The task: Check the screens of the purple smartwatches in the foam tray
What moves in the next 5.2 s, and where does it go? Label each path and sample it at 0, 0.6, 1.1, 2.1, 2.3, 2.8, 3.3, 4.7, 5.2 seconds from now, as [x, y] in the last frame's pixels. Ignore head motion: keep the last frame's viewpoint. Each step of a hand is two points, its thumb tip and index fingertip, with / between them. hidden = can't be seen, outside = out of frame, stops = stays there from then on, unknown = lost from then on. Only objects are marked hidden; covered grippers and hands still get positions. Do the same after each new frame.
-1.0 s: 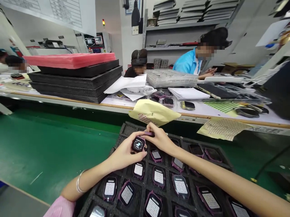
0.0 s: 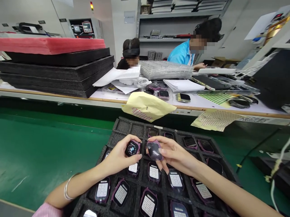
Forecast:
left hand: [140, 156]/[141, 143] [136, 156]/[141, 145] [136, 155]/[141, 145] [138, 156]/[141, 145] [137, 154]/[140, 145] [141, 154]/[142, 139] [136, 151]/[140, 139] [136, 155]/[140, 145] [137, 156]/[140, 147]
right hand: [158, 151]/[148, 140] [155, 146]/[148, 141] [157, 148]/[149, 142] [156, 150]/[148, 143] [158, 150]/[150, 144] [155, 147]/[145, 140] [155, 152]/[148, 138] stops

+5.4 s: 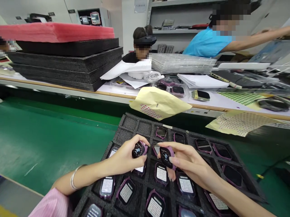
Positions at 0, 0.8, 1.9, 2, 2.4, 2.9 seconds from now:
purple smartwatch: [139, 149] [137, 149] [144, 149] [144, 149] [145, 151] [146, 151]
left hand: [146, 156]/[149, 147] [144, 155]/[147, 146] [146, 153]/[151, 139] [147, 153]/[151, 139] [149, 153]/[152, 141] [151, 152]/[154, 142]
right hand: [168, 158]/[156, 146] [169, 157]/[158, 145] [164, 157]/[156, 138] [165, 158]/[156, 138] [164, 159]/[156, 138] [165, 153]/[157, 141]

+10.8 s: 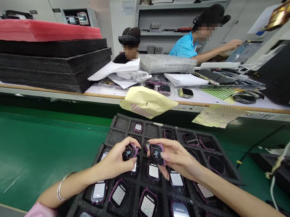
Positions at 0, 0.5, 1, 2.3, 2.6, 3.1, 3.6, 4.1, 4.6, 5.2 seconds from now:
purple smartwatch: [130, 152] [130, 152] [130, 154] [135, 148] [135, 148] [129, 149] [130, 152] [131, 154] [130, 153] [128, 151]
left hand: [134, 158]/[140, 149] [134, 157]/[140, 146] [133, 158]/[140, 148] [136, 155]/[142, 139] [137, 153]/[142, 139] [137, 155]/[139, 143] [134, 157]/[140, 146] [135, 160]/[142, 149] [134, 159]/[141, 149] [134, 156]/[140, 146]
right hand: [160, 156]/[149, 143] [161, 155]/[148, 143] [161, 153]/[148, 142] [155, 152]/[147, 137] [155, 153]/[147, 137] [155, 154]/[146, 141] [157, 159]/[144, 144] stops

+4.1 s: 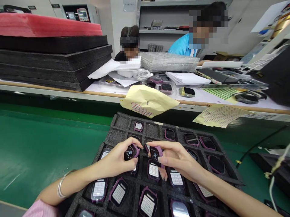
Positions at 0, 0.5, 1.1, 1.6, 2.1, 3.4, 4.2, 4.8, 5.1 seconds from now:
purple smartwatch: [131, 153] [130, 151] [129, 149] [129, 149] [135, 147] [135, 150] [135, 151] [147, 139] [150, 141]
purple smartwatch: [156, 156] [155, 154] [156, 153] [157, 156] [155, 152] [157, 151] [153, 131] [157, 132] [160, 132]
purple smartwatch: [169, 134] [169, 134] [169, 134] [169, 134] [169, 134] [169, 134] [173, 133] [175, 131] [176, 140]
left hand: [135, 158]/[142, 148] [134, 158]/[141, 148] [134, 155]/[141, 144] [133, 153]/[139, 144] [138, 150]/[141, 136] [141, 148]/[142, 141] [142, 152]/[143, 141] [157, 146]/[158, 132] [158, 145]/[160, 134]
right hand: [158, 159]/[144, 141] [158, 158]/[144, 141] [158, 158]/[146, 143] [159, 159]/[147, 145] [154, 154]/[147, 140] [157, 145]/[150, 139] [153, 137]/[152, 123] [171, 128]/[170, 129] [179, 136]/[167, 125]

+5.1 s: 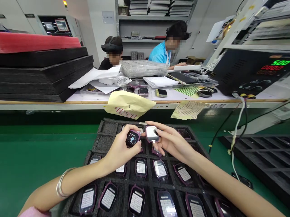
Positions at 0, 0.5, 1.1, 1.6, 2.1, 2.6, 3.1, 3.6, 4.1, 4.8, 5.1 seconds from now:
purple smartwatch: [152, 133] [154, 139] [153, 142] [153, 139] stops
left hand: [140, 141]/[140, 131] [138, 143]/[139, 134] [136, 145]/[137, 140] [136, 144]/[137, 139] [135, 142]/[136, 137] [138, 140]/[136, 133] [135, 138]/[139, 131] [137, 139]/[140, 131] [137, 146]/[136, 140] [134, 146]/[135, 139] [133, 143]/[134, 137]
right hand: [155, 130]/[146, 121] [158, 138]/[145, 130] [155, 142]/[144, 133] [156, 141]/[145, 131] [155, 140]/[145, 130] [155, 140]/[145, 130] [153, 139]/[145, 129] [153, 138]/[147, 126] [154, 142]/[146, 131] stops

